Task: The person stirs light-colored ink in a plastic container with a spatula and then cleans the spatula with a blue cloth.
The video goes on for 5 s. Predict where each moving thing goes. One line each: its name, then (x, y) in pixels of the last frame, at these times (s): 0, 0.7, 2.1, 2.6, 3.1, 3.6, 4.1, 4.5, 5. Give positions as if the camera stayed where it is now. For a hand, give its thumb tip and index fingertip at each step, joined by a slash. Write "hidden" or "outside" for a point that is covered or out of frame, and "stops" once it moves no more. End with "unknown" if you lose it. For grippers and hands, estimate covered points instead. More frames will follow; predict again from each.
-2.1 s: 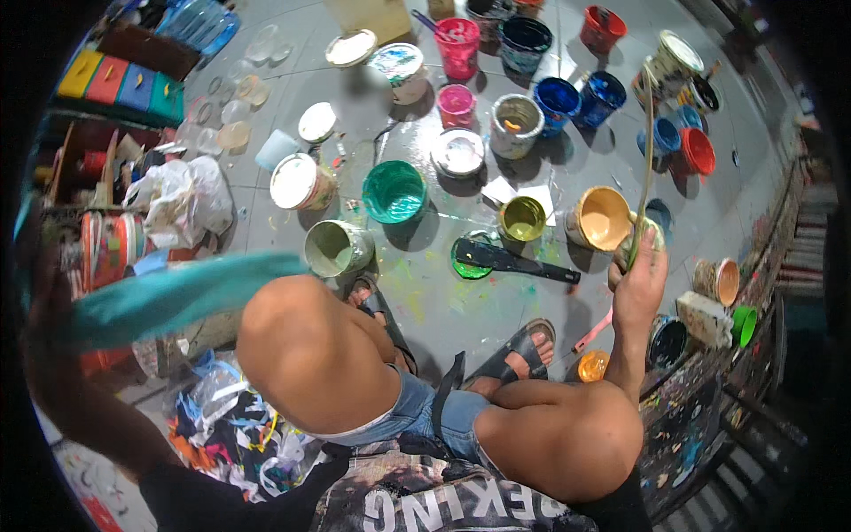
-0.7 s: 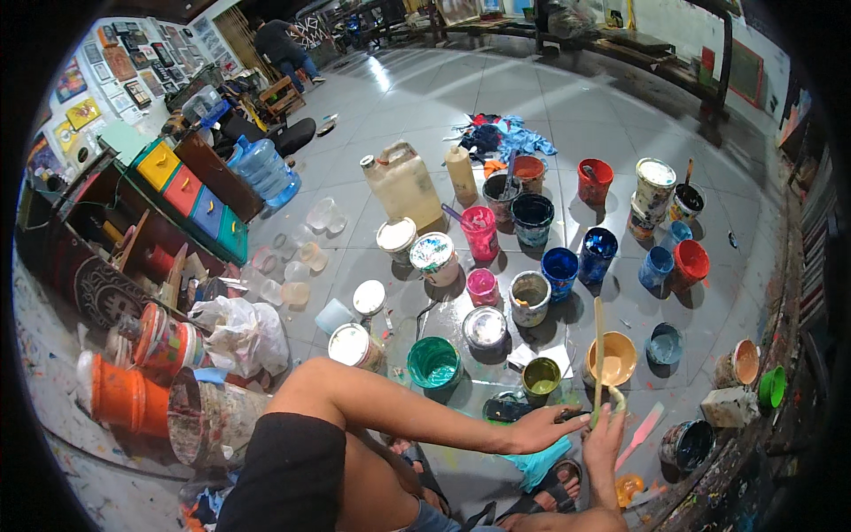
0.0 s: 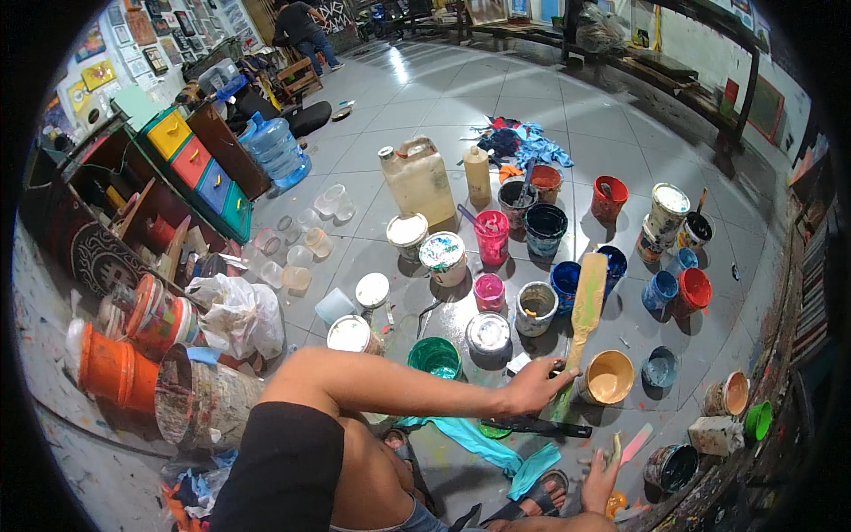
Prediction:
lime green spatula: (580, 332) (550, 331) (609, 312) (586, 318) (573, 319) (556, 305) (550, 303) (550, 314) (545, 310)
orange spray bottle: (616, 503) (616, 503) (589, 461) (566, 430) (565, 425) (556, 412) (549, 415) (575, 397) (560, 401)
left hand: (576, 372)/(568, 365) (540, 372)/(545, 368) (595, 346)/(591, 340) (575, 325)/(573, 349) (573, 333)/(571, 342) (558, 311)/(553, 335) (551, 312)/(556, 327) (545, 319)/(544, 339) (543, 318)/(537, 334)
right hand: (601, 449)/(613, 436) outside (610, 411)/(613, 396) (574, 370)/(574, 380) (568, 364)/(568, 374) (550, 358)/(557, 371) (544, 355)/(550, 369) (577, 327)/(579, 334) (562, 336)/(564, 335)

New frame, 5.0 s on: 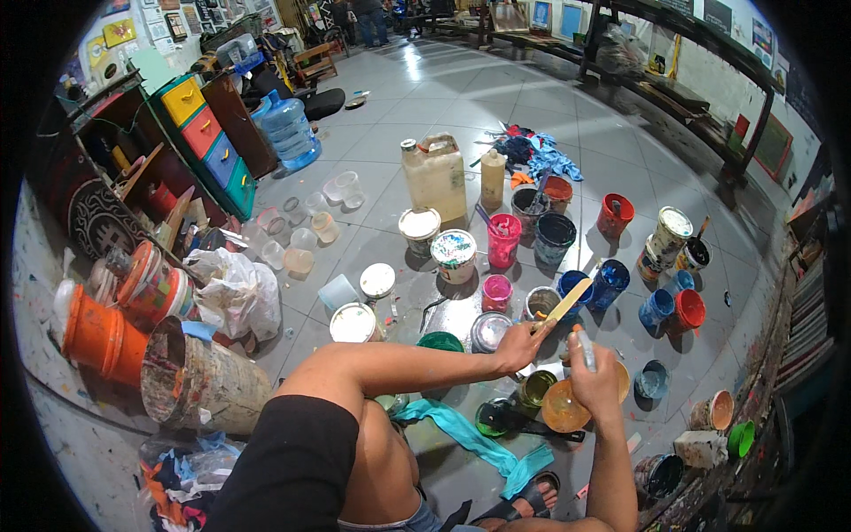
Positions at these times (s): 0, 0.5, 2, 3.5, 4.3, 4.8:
lime green spatula: (555, 315) (551, 312) (566, 321) (537, 299) (534, 291) (523, 282)
turquoise cloth: (479, 442) (479, 442) (479, 442) (479, 442) (440, 415) (516, 413)
orange spray bottle: (568, 402) (551, 408) (565, 430) (610, 493) stops
left hand: (553, 322)/(544, 337) (555, 319)/(548, 328) (571, 326)/(571, 340) (551, 290)/(554, 306) (537, 290)/(539, 304) (534, 279)/(541, 295)
right hand: (576, 339)/(575, 339) (552, 349)/(555, 349) (577, 399)/(583, 385) outside (457, 444)/(453, 433) (527, 391)/(531, 378)

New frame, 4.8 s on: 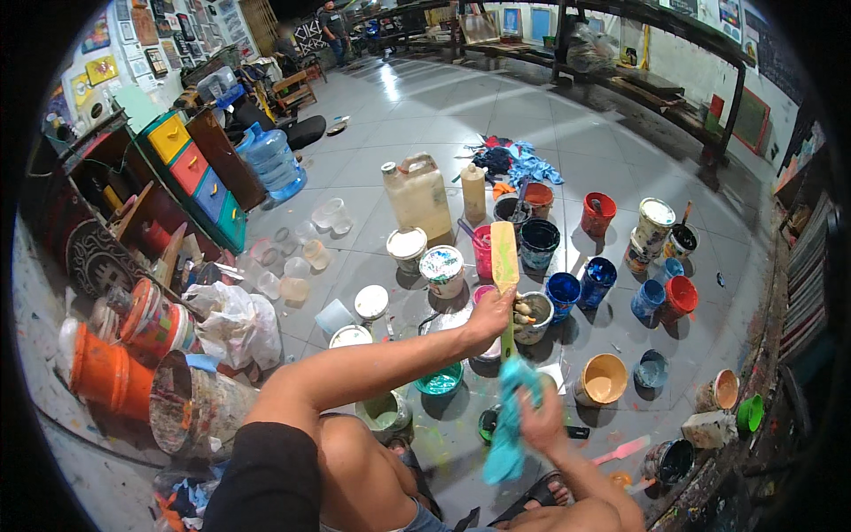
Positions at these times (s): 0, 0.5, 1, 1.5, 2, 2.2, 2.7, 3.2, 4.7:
lime green spatula: (507, 290) (534, 224) (543, 219) (553, 214) (573, 224) (582, 236) (571, 252) (574, 281) (571, 251)
turquoise cloth: (512, 415) (550, 228) (556, 231) (564, 232) (570, 239) (584, 233) (576, 246) (594, 251) (560, 257)
left hand: (517, 286)/(525, 300) (531, 209)/(563, 231) (543, 225)/(570, 244) (547, 232)/(561, 242) (565, 270)/(563, 286) (567, 274)/(566, 289) (577, 298)/(569, 299) (581, 297)/(568, 326) (561, 300)/(558, 293)
right hand: (520, 393)/(524, 381) (554, 247)/(555, 257) (559, 242)/(561, 259) (561, 239)/(564, 248) (575, 240)/(569, 251) (574, 241)/(574, 256) (583, 249)/(570, 262) (595, 251)/(581, 261) (565, 259)/(549, 273)

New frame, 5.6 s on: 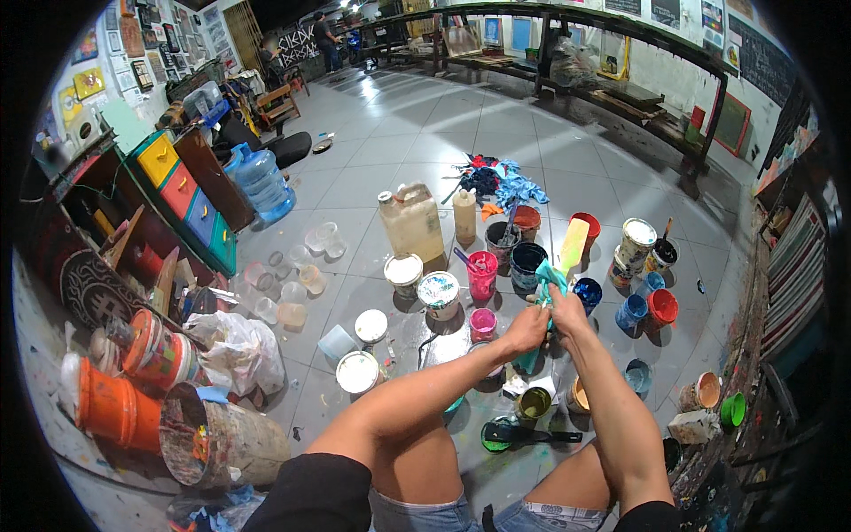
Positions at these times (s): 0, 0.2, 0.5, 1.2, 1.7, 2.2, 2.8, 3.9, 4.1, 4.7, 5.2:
lime green spatula: (565, 266) (593, 263) (571, 247) (574, 251) (529, 251) (538, 250) (528, 244) (462, 223) (490, 225) (544, 233) (567, 252)
turquoise cloth: (551, 281) (576, 286) (575, 263) (559, 280) (533, 278) (539, 276) (540, 275) (490, 264) (515, 266) (538, 281) (548, 294)
left hand: (547, 309)/(543, 321) (565, 324)/(557, 335) (554, 300)/(555, 321) (533, 289)/(546, 299) (531, 280)/(545, 285) (535, 277)/(547, 279) (535, 287)/(544, 288) (469, 231)/(490, 252) (503, 248)/(520, 257) (546, 265)/(547, 276) (559, 289)/(562, 300)
right hand: (550, 285)/(539, 295) (580, 278)/(569, 284) (578, 264)/(567, 282) (575, 272)/(569, 293) (538, 292)/(542, 288) (539, 297)/(548, 294) (539, 300)/(547, 305) (507, 299)/(508, 286) (525, 294)/(531, 280) (556, 264)/(541, 279) (565, 268)/(549, 280)

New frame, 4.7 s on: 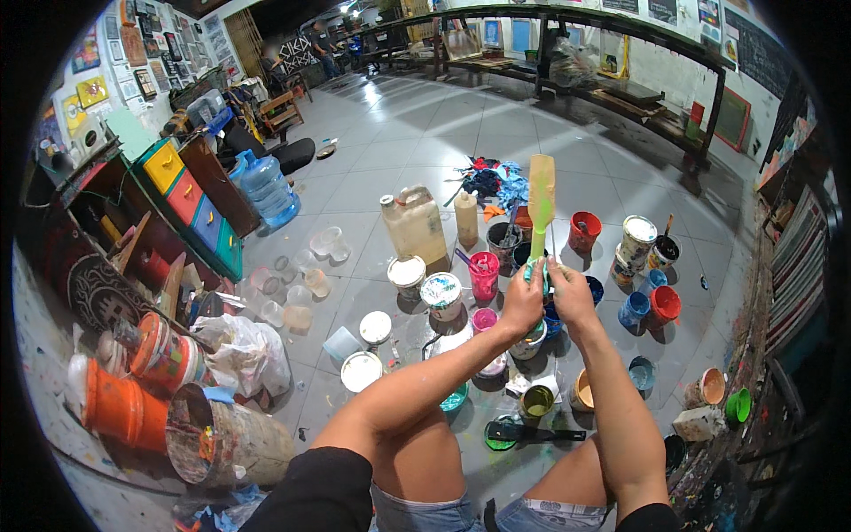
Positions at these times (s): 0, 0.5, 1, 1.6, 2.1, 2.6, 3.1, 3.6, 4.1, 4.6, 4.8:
lime green spatula: (539, 229) (563, 247) (542, 251) (534, 262) (507, 261) (509, 272) (506, 278) (492, 266) (477, 254) (483, 265) (499, 286)
turquoise cloth: (535, 277) (545, 290) (519, 276) (526, 287) (518, 274) (515, 287) (512, 267) (498, 266) (484, 265) (500, 274) (501, 274)
left hand: (541, 261)/(543, 272) (555, 285)/(560, 296) (483, 256)/(513, 259) (521, 272)/(538, 287) (512, 256)/(522, 279) (503, 266)/(521, 278) (507, 263)/(514, 268) (491, 280)/(485, 283) (488, 263)/(501, 269) (499, 276)/(499, 284) (500, 270)/(503, 277)
right hand: (551, 260)/(538, 275) (561, 263)/(546, 276) (552, 272)/(544, 292) (540, 281)/(537, 293) (525, 290)/(522, 299) (520, 313)/(525, 317) (524, 293)/(532, 296) (278, 227)/(260, 171) (490, 288)/(502, 280) (441, 311)/(415, 263) (350, 321)/(309, 241)

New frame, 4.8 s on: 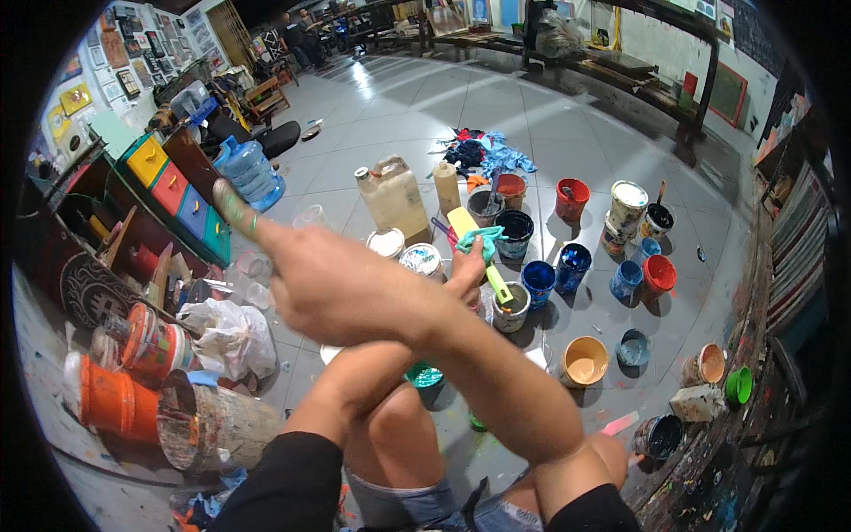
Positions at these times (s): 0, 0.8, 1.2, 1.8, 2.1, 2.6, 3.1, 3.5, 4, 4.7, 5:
lime green spatula: (480, 254) (481, 253) (479, 258) (449, 216) (455, 192) (466, 240) (505, 235) (532, 199) (503, 207) (517, 239) (505, 245)
turquoise cloth: (481, 241) (481, 239) (480, 240) (449, 205) (471, 197) (452, 212) (417, 214) (501, 210) (503, 223) (493, 217) (478, 208)
left hand: (480, 236)/(484, 244) (481, 234)/(484, 244) (479, 234)/(483, 244) (455, 201)/(466, 201) (461, 194)/(478, 203) (446, 204)/(462, 212) (414, 204)/(428, 210) (488, 198)/(507, 206) (512, 225)/(515, 227) (501, 219)/(505, 225) (482, 211)/(490, 214)
right hand: (289, 285)/(252, 208) (278, 264)/(217, 195) (266, 281)/(189, 191) (471, 200)/(494, 203) (474, 208)/(481, 244) (472, 243)/(487, 268) (524, 239)/(518, 276) (536, 228)/(533, 239) (519, 247)/(519, 261) (521, 252)/(532, 278) (513, 263)/(517, 282)

